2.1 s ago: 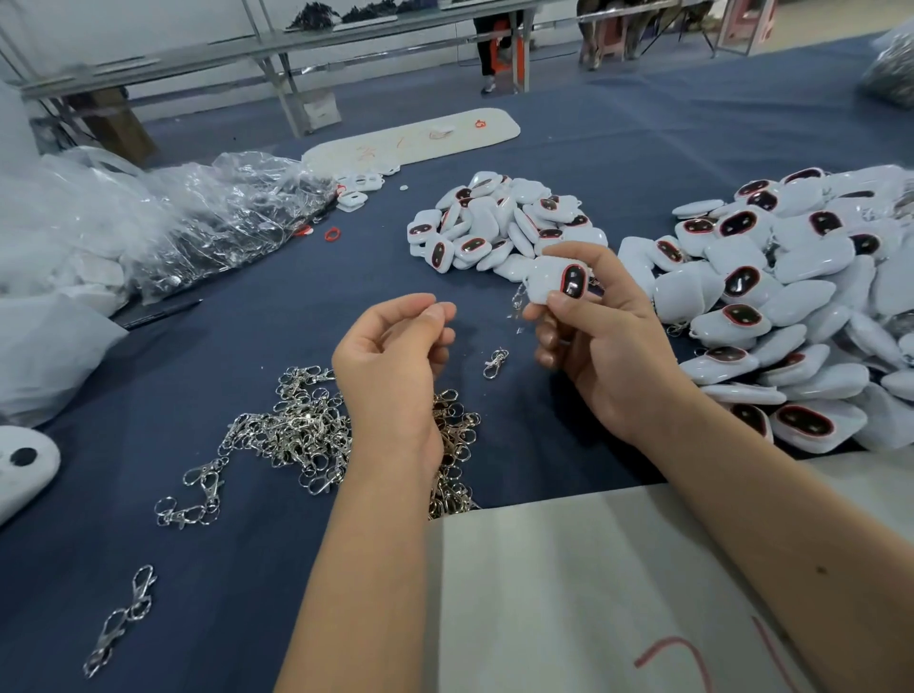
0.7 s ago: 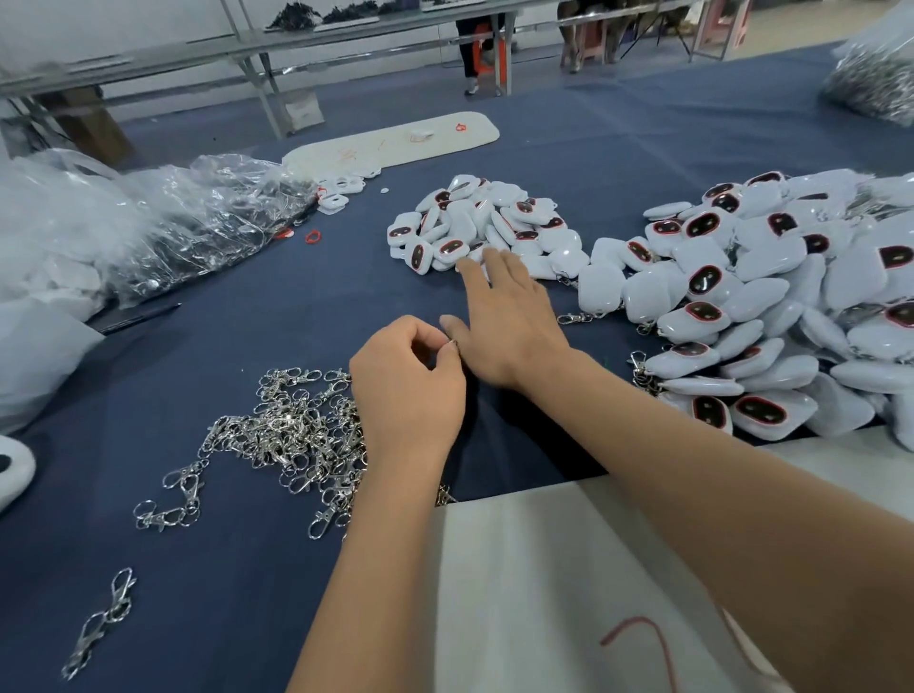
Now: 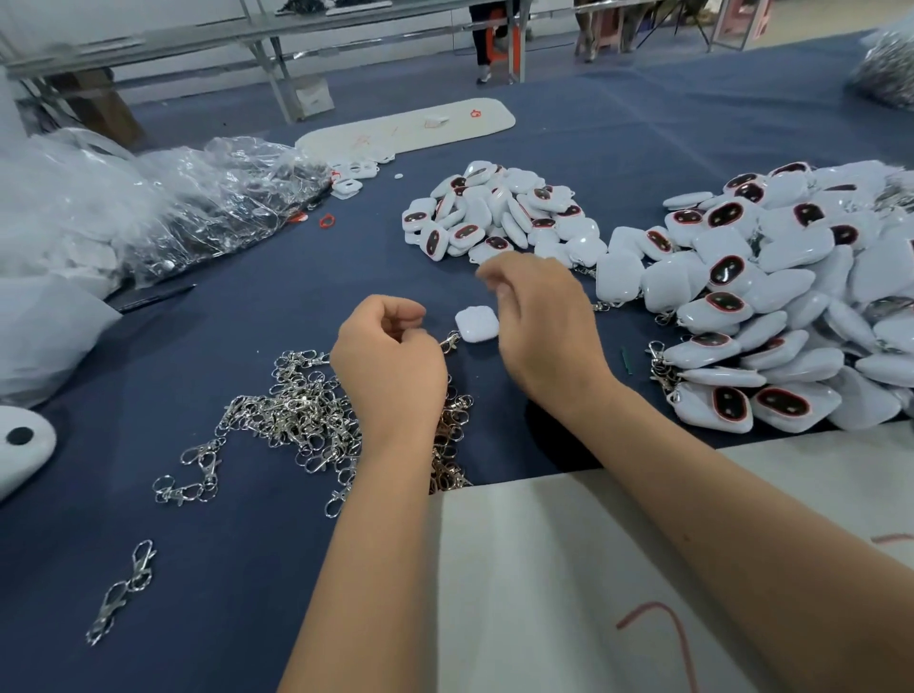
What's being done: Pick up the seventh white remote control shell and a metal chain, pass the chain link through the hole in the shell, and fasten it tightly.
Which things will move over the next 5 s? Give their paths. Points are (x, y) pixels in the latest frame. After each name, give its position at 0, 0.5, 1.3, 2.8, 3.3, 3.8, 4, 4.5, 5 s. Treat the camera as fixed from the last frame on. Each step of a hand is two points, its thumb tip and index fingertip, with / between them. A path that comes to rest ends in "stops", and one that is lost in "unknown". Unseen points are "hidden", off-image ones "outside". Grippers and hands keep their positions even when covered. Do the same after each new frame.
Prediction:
white remote shell: (477, 323) (465, 331) (446, 345) (585, 299) (549, 323) stops
metal chain with clasp: (450, 342) (453, 353) hidden (518, 350) (488, 325) (487, 329) (494, 332) (500, 332) (490, 318)
left hand: (405, 338)/(419, 310) (392, 336)/(408, 307) (450, 360)/(464, 338) (500, 352)/(509, 341) (477, 312)/(465, 313) (472, 313)/(477, 313) (469, 308)/(477, 311) (493, 323)/(496, 324) (473, 307)/(480, 313)
right hand: (509, 293)/(485, 275) (457, 354)/(447, 355) (508, 329)/(515, 336) (571, 281)/(558, 297) (504, 325)/(496, 317) (486, 334)/(486, 332) (494, 324)/(492, 331) (511, 325)/(489, 318) (495, 321)/(490, 323)

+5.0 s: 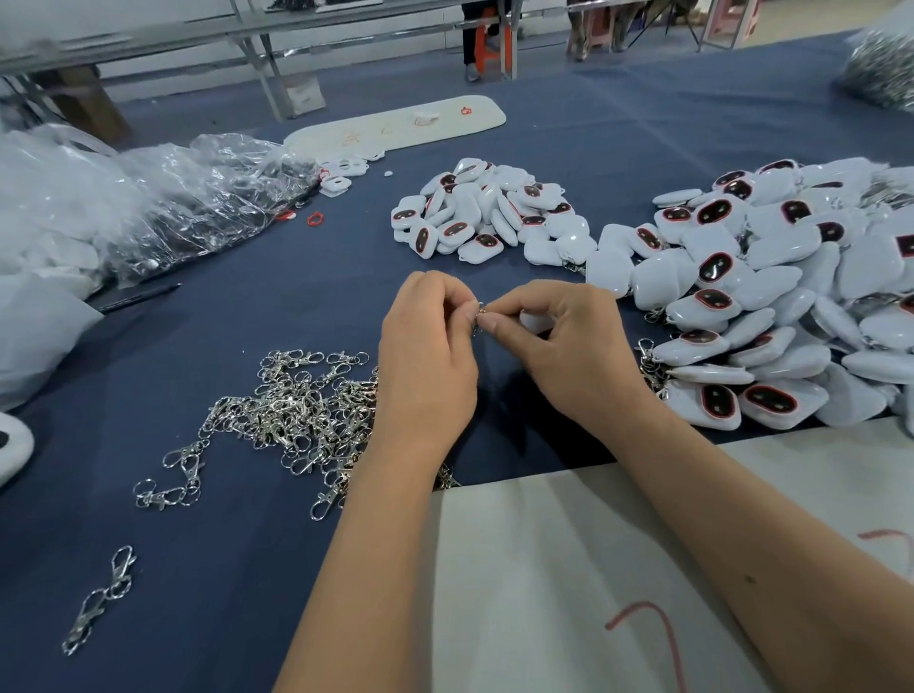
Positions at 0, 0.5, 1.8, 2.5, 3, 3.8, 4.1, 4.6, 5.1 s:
white remote shell: (537, 323) (543, 312) (544, 311) (553, 305) (542, 296) (539, 305) stops
metal chain with clasp: (478, 316) (484, 314) (490, 318) (498, 308) (503, 333) (506, 343) (505, 345) (506, 349) (522, 335)
left hand: (461, 305)/(467, 312) (470, 297)/(479, 307) (470, 305)/(484, 312) (480, 287)/(490, 297) (470, 313)/(486, 324) (479, 328)/(497, 339) (480, 331)/(495, 342) (480, 335)/(495, 342) (507, 325)/(513, 319)
right hand: (484, 319)/(478, 321) (492, 309)/(484, 310) (510, 302)/(496, 308) (505, 289)/(500, 297) (528, 292)/(526, 262) (529, 294)/(520, 305) (527, 300)/(517, 311) (522, 301)/(514, 317) (525, 298)/(517, 305)

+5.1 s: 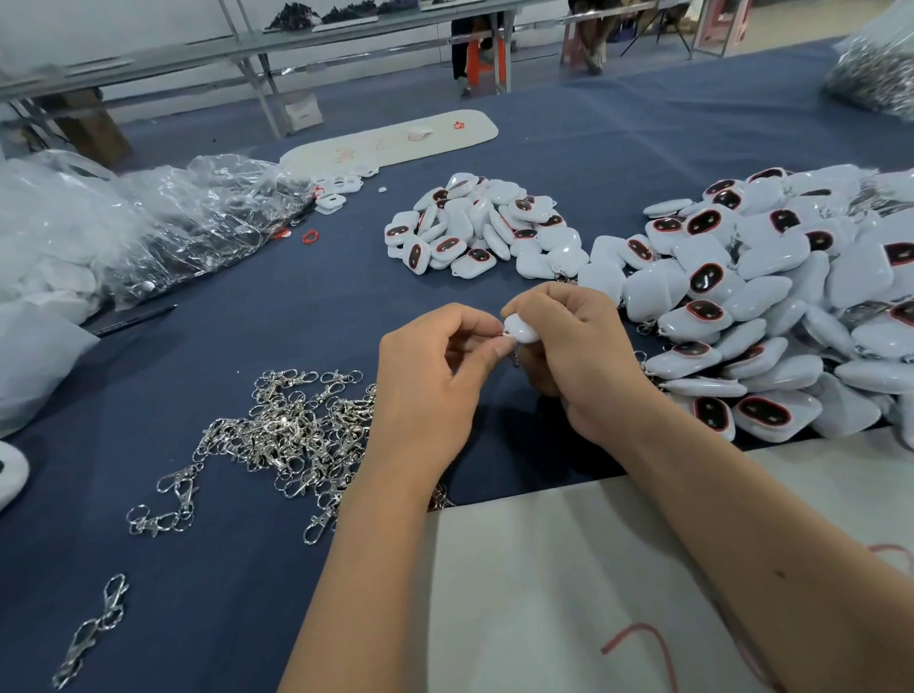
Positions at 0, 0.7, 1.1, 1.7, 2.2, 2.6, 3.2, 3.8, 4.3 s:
white remote shell: (526, 327) (518, 338) (516, 332) (512, 317) (510, 311) (492, 311) (493, 312) (496, 322) (496, 298)
metal chain with clasp: (513, 351) (492, 368) (495, 344) (480, 337) (475, 342) (456, 326) (455, 328) (461, 341) (462, 304)
left hand: (498, 341)/(504, 336) (490, 367)/(487, 373) (496, 359)/(494, 346) (472, 325)/(482, 312) (456, 339)/(480, 333) (447, 336)/(457, 325) (446, 326)/(446, 316) (447, 343)/(463, 340) (461, 318)/(468, 317)
right hand: (515, 314)/(508, 322) (506, 332)/(496, 345) (514, 319)/(500, 325) (506, 288)/(501, 304) (490, 324)/(489, 313) (481, 325)/(480, 295) (484, 324)/(481, 298) (478, 336)/(486, 310) (487, 319)/(485, 280)

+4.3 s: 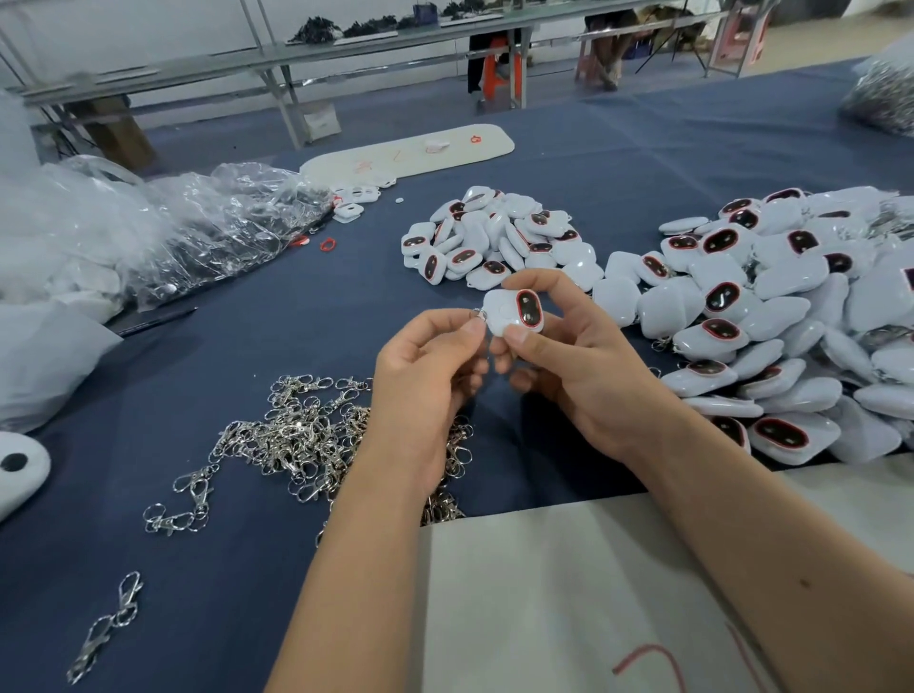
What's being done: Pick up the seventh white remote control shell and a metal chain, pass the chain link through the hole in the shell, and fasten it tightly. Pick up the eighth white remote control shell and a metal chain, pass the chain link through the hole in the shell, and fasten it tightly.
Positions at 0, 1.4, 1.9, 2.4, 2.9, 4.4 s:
white remote shell: (513, 312) (512, 317) (515, 321) (516, 324) (551, 305) hidden
metal chain with clasp: (478, 316) (478, 321) (472, 331) (486, 349) (502, 335) hidden
left hand: (477, 330)/(484, 329) (470, 331)/(475, 325) (463, 332)/(473, 326) (469, 350)/(485, 343) (477, 345)/(485, 344) (466, 348)/(476, 352)
right hand: (503, 332)/(501, 293) (505, 333)/(502, 301) (505, 330)/(505, 307) (505, 333)/(506, 315) (540, 292)/(545, 294) (580, 312)/(592, 267)

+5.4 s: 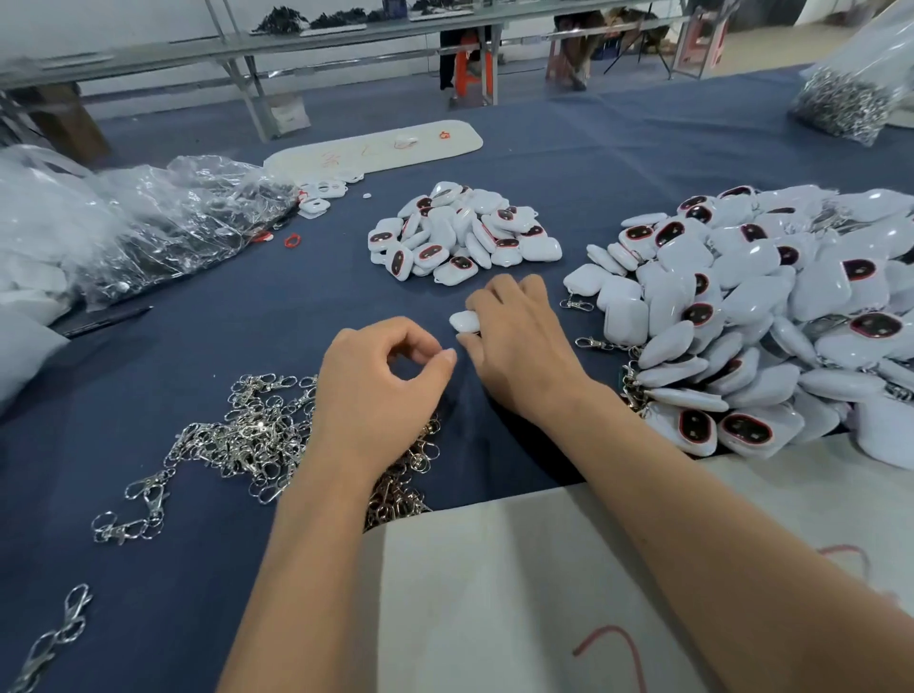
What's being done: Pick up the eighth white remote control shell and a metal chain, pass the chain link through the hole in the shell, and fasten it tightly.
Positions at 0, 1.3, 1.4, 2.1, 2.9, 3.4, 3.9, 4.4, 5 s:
white remote shell: (468, 321) (513, 341) (513, 344) (507, 339) (511, 335) (509, 335) (506, 336) (507, 335) (517, 325)
metal chain with clasp: hidden (476, 363) (477, 362) (466, 358) (463, 336) (464, 348) (465, 352) (464, 358) (468, 344)
left hand: (449, 354)/(441, 363) (452, 349)/(441, 338) (460, 356)/(444, 342) (450, 344)/(459, 350) (450, 337)/(467, 343) (447, 341)/(463, 346) (447, 341)/(461, 345) (445, 339)/(457, 350) (453, 327)/(462, 339)
right hand: (462, 324)/(475, 310) (467, 339)/(463, 343) (466, 343)/(463, 347) (471, 338)/(468, 351) (476, 335)/(460, 339) (473, 341)/(460, 349) (472, 344)/(460, 352) (472, 341)/(459, 347) (474, 325)/(465, 330)

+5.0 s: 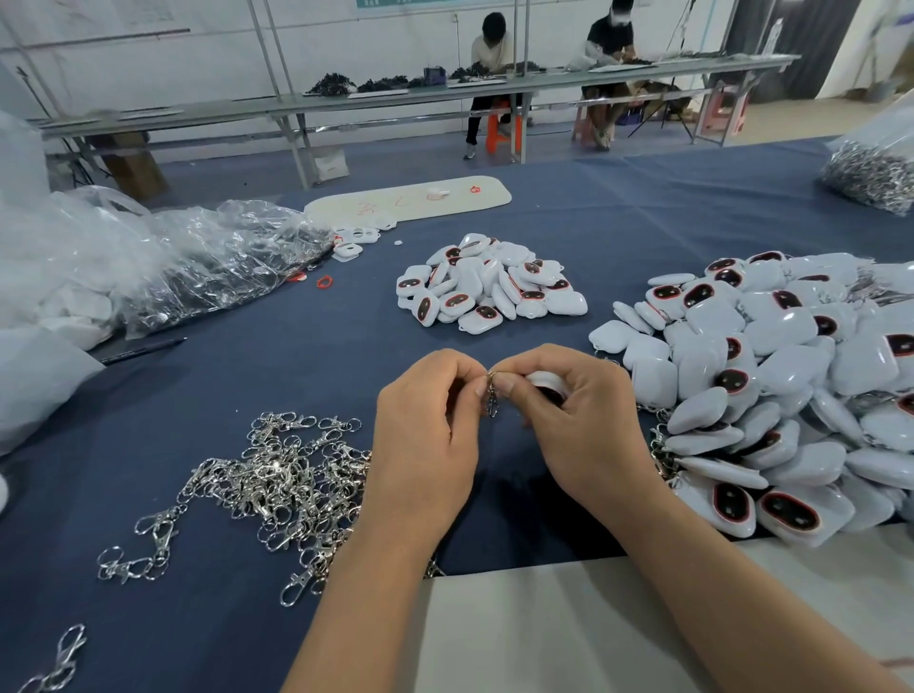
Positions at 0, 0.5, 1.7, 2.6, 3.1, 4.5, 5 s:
white remote shell: (547, 386) (562, 369) (537, 390) (540, 387) (522, 370) (504, 362) (511, 366)
metal chain with clasp: (491, 397) (512, 411) (519, 426) (526, 408) (488, 399) (463, 383) (470, 385)
left hand: (477, 379)/(486, 392) (491, 402)/(499, 413) (497, 428)/(508, 435) (507, 405)/(520, 396) (472, 379)/(484, 377) (455, 370)/(459, 361) (458, 378)/(469, 374)
right hand: (498, 377)/(490, 383) (552, 331)/(517, 337) (525, 358)/(525, 388) (534, 338)/(531, 380) (510, 370)/(503, 362) (498, 372)/(490, 352) (504, 372)/(498, 355)

